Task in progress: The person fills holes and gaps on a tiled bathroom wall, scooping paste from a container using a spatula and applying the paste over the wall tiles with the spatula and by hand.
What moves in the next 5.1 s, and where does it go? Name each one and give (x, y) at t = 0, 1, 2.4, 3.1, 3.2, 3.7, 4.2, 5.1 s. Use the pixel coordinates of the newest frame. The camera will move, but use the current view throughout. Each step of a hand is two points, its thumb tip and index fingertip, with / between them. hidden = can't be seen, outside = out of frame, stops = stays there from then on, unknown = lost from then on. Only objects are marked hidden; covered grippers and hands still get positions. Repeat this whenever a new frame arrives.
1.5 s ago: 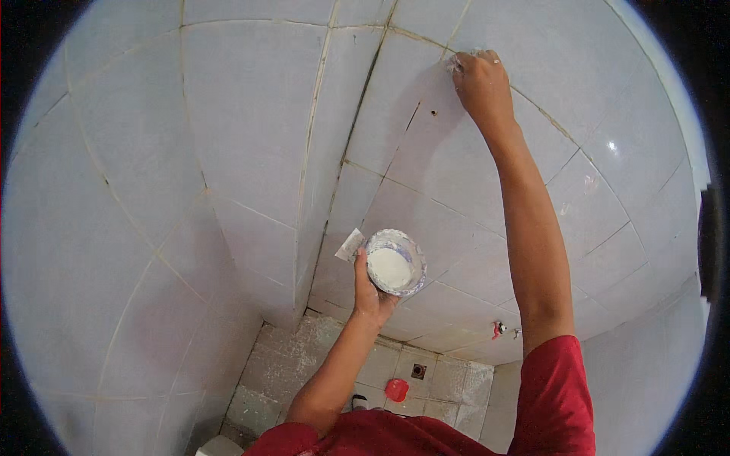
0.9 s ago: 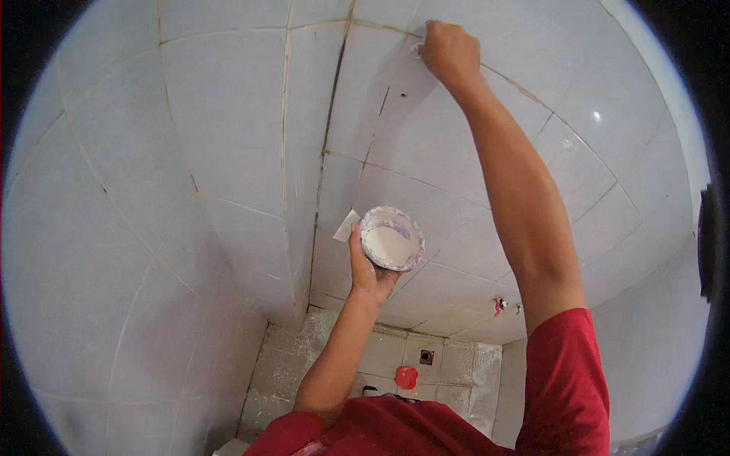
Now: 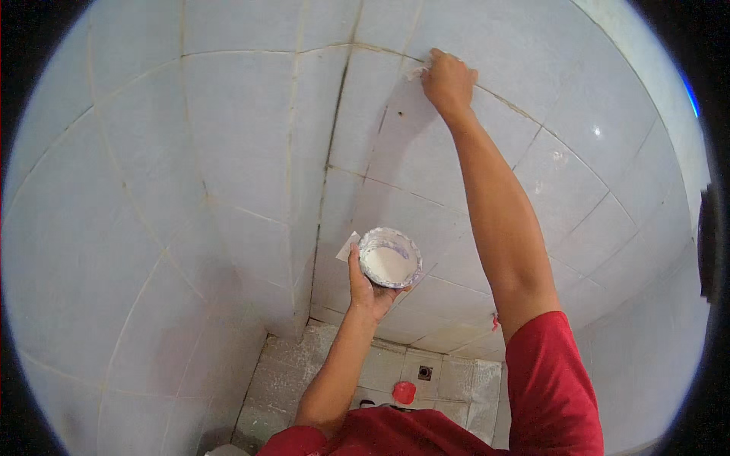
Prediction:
right hand: (431, 70)/(431, 63) (440, 76)/(447, 74) (447, 89)/(450, 82) (441, 84)/(444, 82) (446, 85)/(450, 82) (437, 87)/(446, 86) (437, 85)/(452, 86) (409, 258)/(406, 252)

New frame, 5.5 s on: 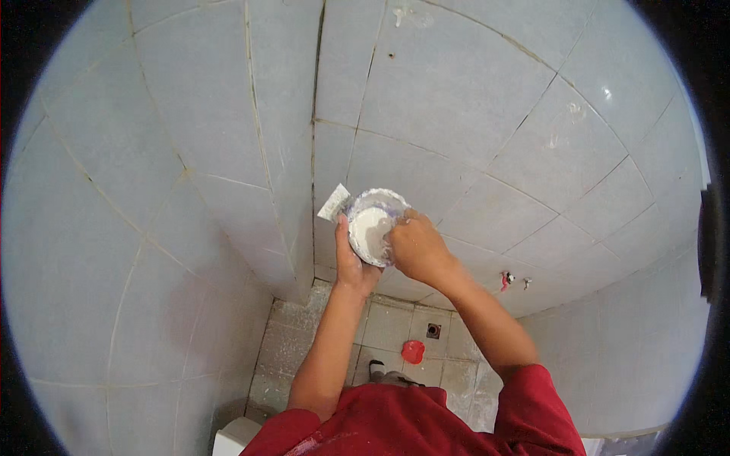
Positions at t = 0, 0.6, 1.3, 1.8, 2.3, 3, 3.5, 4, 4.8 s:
right hand: (395, 246)/(393, 244) (396, 249)/(392, 244) (401, 254)/(388, 250) (398, 224)/(391, 216) (417, 64)/(417, 54) (413, 51)/(415, 48) (415, 53)/(414, 50) (414, 57)/(412, 52) (401, 52)/(399, 50)

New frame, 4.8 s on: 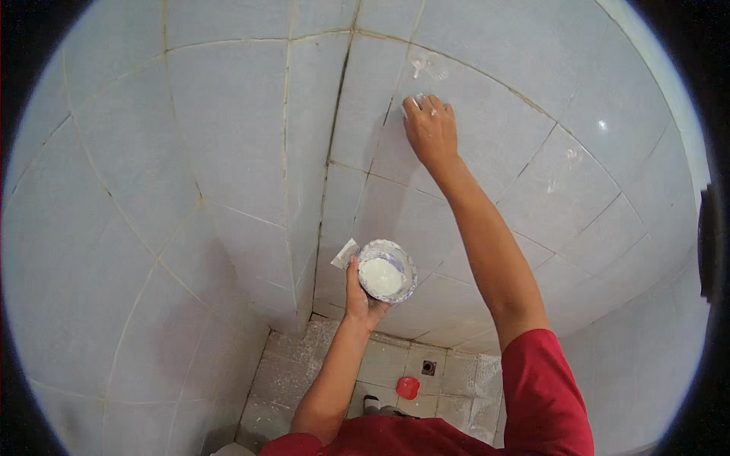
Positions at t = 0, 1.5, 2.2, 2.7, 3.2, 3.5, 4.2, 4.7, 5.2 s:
round container of white paste: (387, 271) (381, 266) (387, 268) (384, 265) (386, 250) stops
left hand: (349, 255)/(384, 252) (345, 254)/(383, 248) (347, 256)/(386, 252) (347, 252)/(384, 245) (348, 251)/(376, 237) (348, 251)/(373, 234) (350, 248)/(381, 235) stops
right hand: (410, 113)/(408, 111) (408, 117)/(412, 105) (402, 114)/(403, 106) (408, 111)/(408, 108) (419, 140)/(421, 135) (430, 152)/(432, 142) (427, 153)/(432, 148) (432, 149)/(444, 144) (437, 159)/(453, 149)

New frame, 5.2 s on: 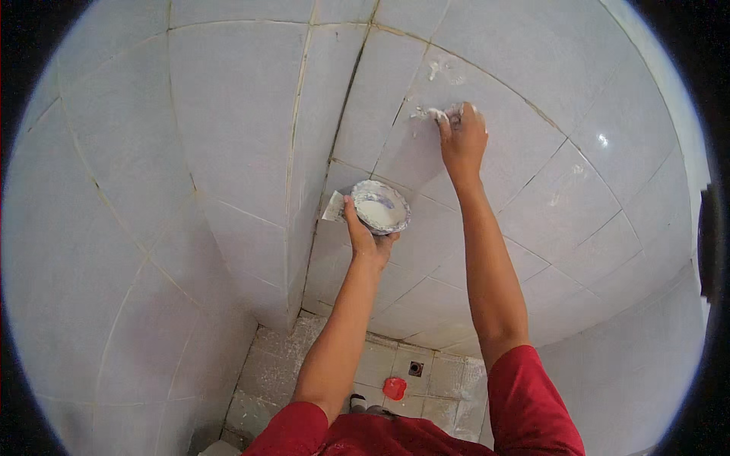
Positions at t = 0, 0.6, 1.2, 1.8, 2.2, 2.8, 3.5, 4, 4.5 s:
right hand: (434, 122)/(448, 113) (427, 116)/(447, 104) (423, 109)/(447, 93) (419, 108)/(436, 93) (426, 104)/(445, 91) (434, 82)/(460, 68) (442, 63)/(471, 40) (454, 57)/(497, 25) (432, 82)/(450, 42)

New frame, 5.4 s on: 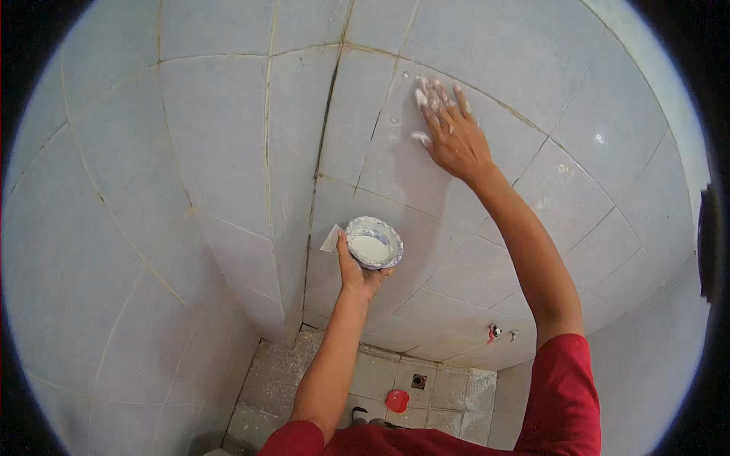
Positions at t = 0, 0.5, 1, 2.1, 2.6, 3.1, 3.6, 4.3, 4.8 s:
round container of white paste: (374, 243) (372, 244) (373, 245) (360, 257) (371, 277) (359, 324) (352, 314) (317, 329) (337, 321)
paste-covered metal spatula: (331, 239) (331, 240) (335, 238) (327, 245) (351, 250) (329, 300) (316, 300) (273, 328) (294, 340)
left hand: (337, 232)/(368, 228) (337, 232)/(369, 230) (337, 232)/(367, 231) (328, 241)/(353, 245) (334, 257)/(367, 260) (323, 310)/(354, 306) (318, 308)/(338, 299) (280, 336)/(296, 314) (309, 344)/(306, 314)
right hand: (415, 139)/(414, 99) (392, 150)/(384, 117) (377, 196)/(371, 167) (413, 231)/(405, 204) (422, 295)/(422, 286) (440, 310)/(437, 307) (405, 334)/(406, 324) (416, 349)/(419, 340) (371, 294)/(367, 286)

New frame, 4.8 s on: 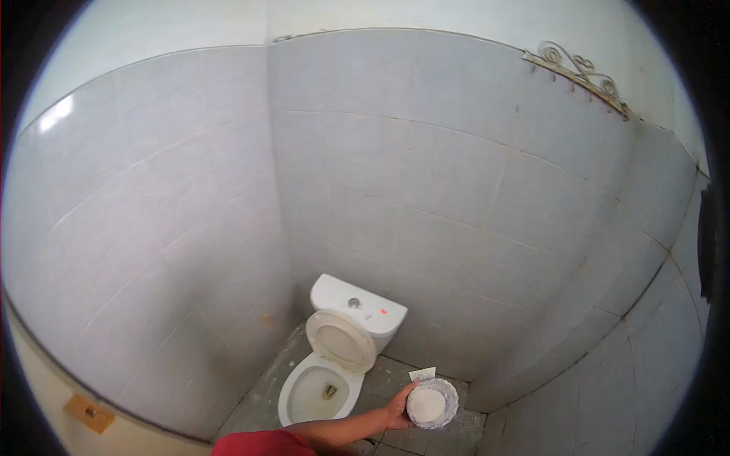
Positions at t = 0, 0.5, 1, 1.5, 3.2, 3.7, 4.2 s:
round container of white paste: (432, 404) (462, 391) (538, 313) (525, 401) hidden hidden hidden
paste-covered metal spatula: (423, 375) (433, 366) (521, 307) (516, 375) hidden hidden hidden
left hand: (419, 380)/(440, 387) (433, 374)/(459, 373) (515, 313)/(534, 317) (501, 377)/(527, 383) unknown
right hand: outside (474, 430)/(480, 425) (542, 373)/(546, 374) outside unknown

